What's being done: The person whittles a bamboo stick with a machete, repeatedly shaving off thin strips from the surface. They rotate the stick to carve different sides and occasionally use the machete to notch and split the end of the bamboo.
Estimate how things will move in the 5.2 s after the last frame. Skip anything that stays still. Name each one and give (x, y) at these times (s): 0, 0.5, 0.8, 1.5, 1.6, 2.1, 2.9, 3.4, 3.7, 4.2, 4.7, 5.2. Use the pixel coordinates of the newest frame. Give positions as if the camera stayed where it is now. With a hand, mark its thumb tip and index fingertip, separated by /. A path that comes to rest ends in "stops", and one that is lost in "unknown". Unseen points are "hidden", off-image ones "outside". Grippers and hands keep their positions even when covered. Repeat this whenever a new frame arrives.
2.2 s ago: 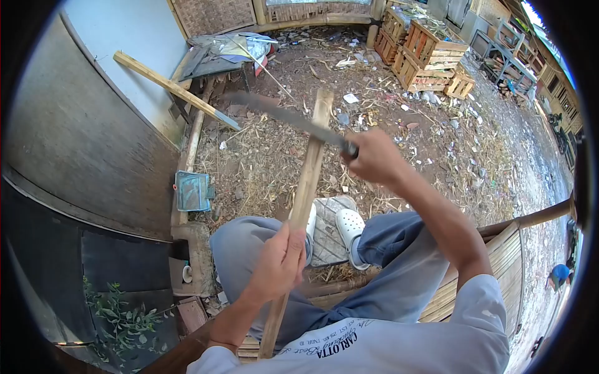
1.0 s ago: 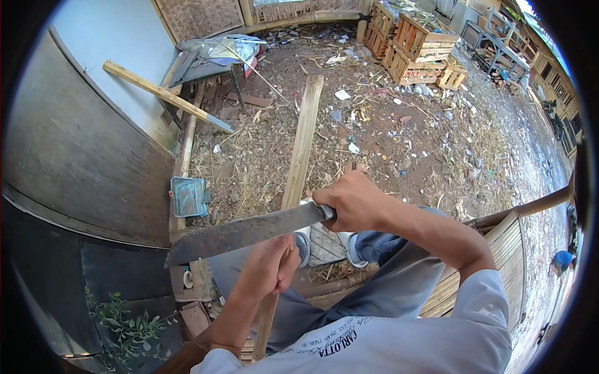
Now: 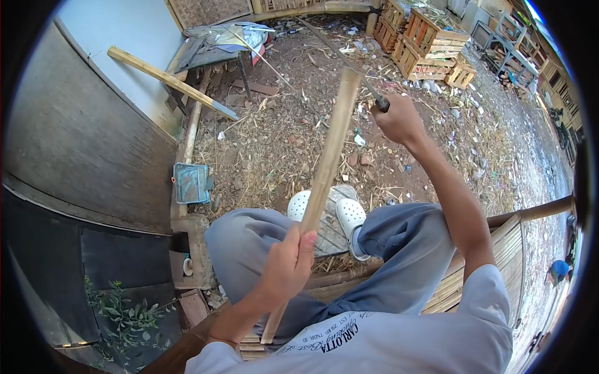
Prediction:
flat bamboo stick: (315, 206) (302, 186) (287, 192) (302, 198) (301, 195) (301, 205) (346, 170) (325, 140) (335, 160) (316, 160) (300, 157) (316, 156)
black-handled machete: (354, 69) (277, 201) (284, 145) (274, 212) (274, 211) (280, 190) (439, 80) (279, 178) (355, 71) (280, 197) (281, 208) (290, 183)
left hand: (307, 224)/(305, 234) (305, 216)/(300, 217) (294, 205)/(287, 209) (303, 215)/(309, 225) (304, 218)/(307, 226) (302, 217)/(312, 227) (310, 223)/(321, 224) (309, 201)/(320, 209) (309, 224)/(318, 237) (307, 214)/(314, 228) (292, 209)/(301, 223) (308, 213)/(313, 225)
right hand: (371, 119)/(377, 122) (336, 200)/(340, 191) (343, 147)/(346, 143) (332, 215)/(330, 204) (335, 207)/(334, 199) (341, 178)/(341, 176) (408, 72)/(413, 84) (335, 193)/(339, 186) (380, 114)/(385, 117) (334, 194)/(339, 183) (334, 203)/(338, 194) (344, 189)/(347, 182)

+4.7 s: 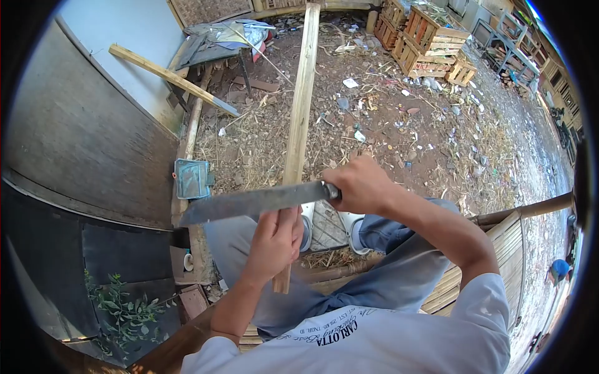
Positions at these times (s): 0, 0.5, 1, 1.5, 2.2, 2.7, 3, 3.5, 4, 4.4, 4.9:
flat bamboo stick: (297, 145) (313, 145) (326, 134) (321, 150) (329, 172) (324, 163) (329, 163) (337, 144) (321, 160) (317, 180) (323, 190)
black-handled machete: (279, 197) (287, 173) (306, 149) (310, 136) (349, 81) (334, 89) (360, 81) (383, 81) (297, 149) (358, 75) (402, 65)
left hand: (289, 196)/(298, 210) (305, 201)/(310, 213) (313, 207)/(311, 215) (313, 210)/(315, 222) (315, 222)/(314, 235) (308, 222)/(309, 236) (314, 219)/(319, 231) (324, 191)/(326, 205) (315, 176)/(317, 198) (312, 196)/(314, 216) (318, 209)/(316, 223)
right hand: (331, 192)/(335, 184) (341, 178)/(344, 172) (358, 166)/(359, 163) (360, 162)/(362, 160) (377, 111)/(379, 114) (366, 130)/(371, 130) (346, 119)/(344, 124) (350, 98)/(351, 104) (349, 165)/(354, 155) (387, 107)/(388, 110) (407, 98)/(412, 107)

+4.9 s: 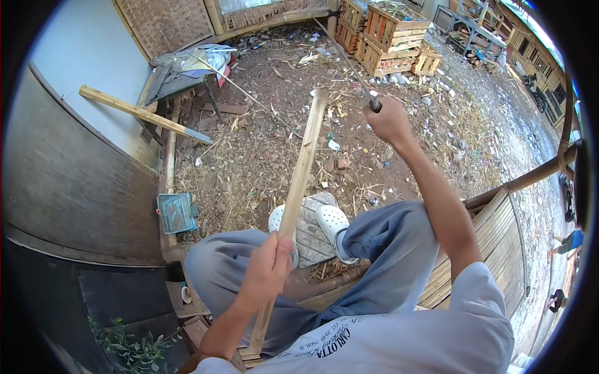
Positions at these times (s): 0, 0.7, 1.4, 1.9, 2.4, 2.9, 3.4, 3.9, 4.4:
flat bamboo stick: (290, 217) (293, 215) (278, 220) (284, 220) (284, 220) (277, 211) (265, 220) (297, 223) (277, 215)
black-handled machete: (356, 73) (285, 156) (271, 178) (269, 210) (341, 80) (257, 229) (273, 126) (342, 92) (259, 235)
left hand: (288, 237)/(290, 249) (291, 240)/(291, 248) (280, 234)/(286, 246) (281, 232)/(288, 246) (283, 237)/(289, 250) (278, 231)/(287, 244) (265, 227)/(275, 240) (290, 261)/(295, 272) (280, 234)/(287, 246)
right hand: (366, 106)/(373, 114) (329, 172)/(333, 169) (326, 179)/(329, 175) (326, 170)/(329, 169) (359, 115)/(363, 120) (315, 221)/(314, 214) (318, 143)/(323, 143) (352, 106)/(357, 111) (316, 223)/(317, 216)

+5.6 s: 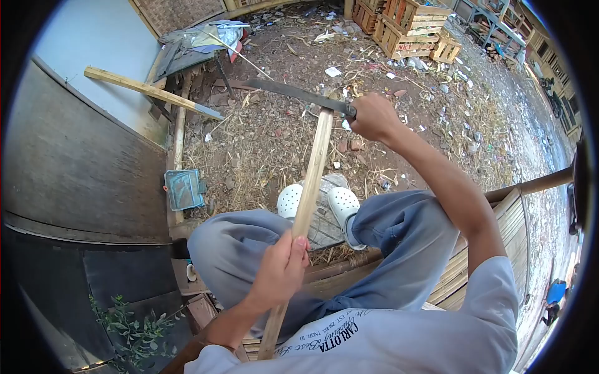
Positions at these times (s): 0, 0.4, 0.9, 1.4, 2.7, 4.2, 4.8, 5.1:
flat bamboo stick: (300, 227) (290, 216) (309, 209) (356, 179) (309, 176) (312, 229) (289, 195) (296, 187)
black-handled machete: (314, 98) (268, 188) (376, 68) (463, 82) (362, 106) (471, 76) (334, 112) (321, 128)
left hand: (300, 235)/(304, 246) (289, 237)/(296, 250) (291, 252)/(299, 263) (349, 183)/(333, 204) (346, 133)/(338, 156) (329, 177)/(327, 200) (334, 154)/(320, 168) (332, 159)/(316, 163)
right hand: (358, 114)/(360, 115) (331, 166)/(332, 163) (374, 70)/(361, 88) (436, 94)/(422, 105) (392, 139)/(398, 141) (450, 103)/(450, 115) (375, 148)/(382, 147) (366, 159)/(373, 157)

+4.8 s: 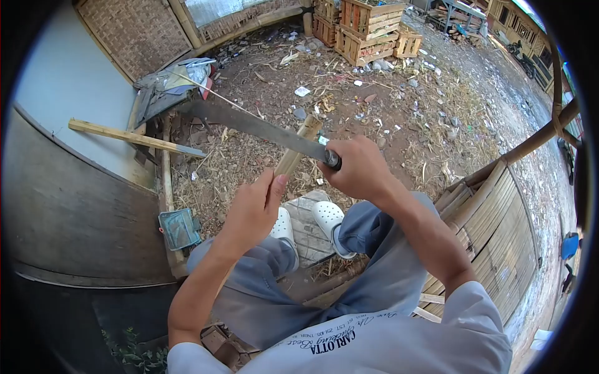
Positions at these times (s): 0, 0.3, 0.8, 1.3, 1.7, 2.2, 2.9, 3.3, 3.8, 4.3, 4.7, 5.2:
flat bamboo stick: (253, 217) (257, 210) (256, 212) (257, 226) (248, 224) (248, 227) (249, 239) (283, 245) (275, 267) (248, 220) (243, 221) (243, 230)
black-handled machete: (281, 137) (275, 153) (290, 128) (281, 143) (277, 139) (283, 139) (292, 122) (314, 113) (366, 95) (261, 130) (320, 99) (248, 150)
left hand: (283, 174)/(277, 189) (283, 179)/(272, 185) (284, 171)/(275, 179) (285, 181)/(276, 186) (274, 185)/(267, 196) (272, 189)/(265, 200) (282, 172)/(274, 188) (308, 173)/(305, 188) (296, 221)/(296, 236) (259, 192)/(261, 211) (256, 191)/(257, 212) (248, 193)/(257, 216)
right hand: (325, 161)/(332, 158) (322, 172)/(329, 168) (329, 155)/(333, 154) (322, 164)/(328, 165) (321, 164)/(328, 161) (327, 157)/(333, 153) (337, 132)/(341, 131) (352, 129)/(357, 129) (367, 108)/(372, 112) (304, 146)/(312, 145) (322, 107)/(331, 113) (289, 164)/(300, 165)

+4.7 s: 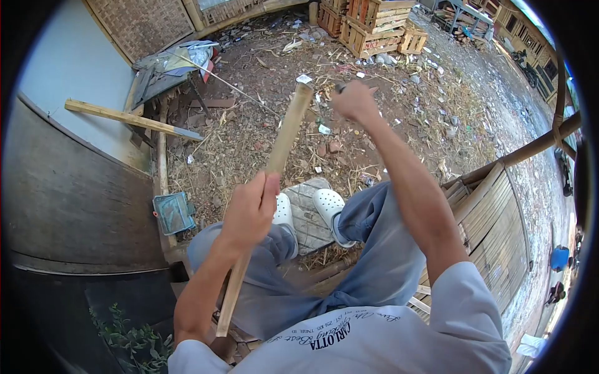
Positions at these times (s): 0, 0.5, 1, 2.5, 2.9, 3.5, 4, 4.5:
flat bamboo stick: (258, 204) (258, 213) (255, 223) (255, 195) (270, 203) (282, 163) (277, 181) (287, 177)
black-handled machete: (335, 85) (265, 129) (273, 110) (319, 78) (349, 57) (387, 68) (392, 79) (380, 106)
left hand: (275, 172)/(273, 195) (266, 174)/(273, 199) (269, 169)/(273, 191) (267, 158)/(267, 193) (287, 176)/(281, 213) (244, 212)/(236, 226) (208, 245)/(199, 239) (211, 247)/(199, 238)
right hand: (337, 94)/(345, 100) (308, 147)/(318, 148) (317, 127)/(322, 124) (328, 111)/(340, 113) (355, 92)/(362, 103) (360, 76)/(366, 84) (376, 78)/(379, 90) (382, 114)/(376, 128)

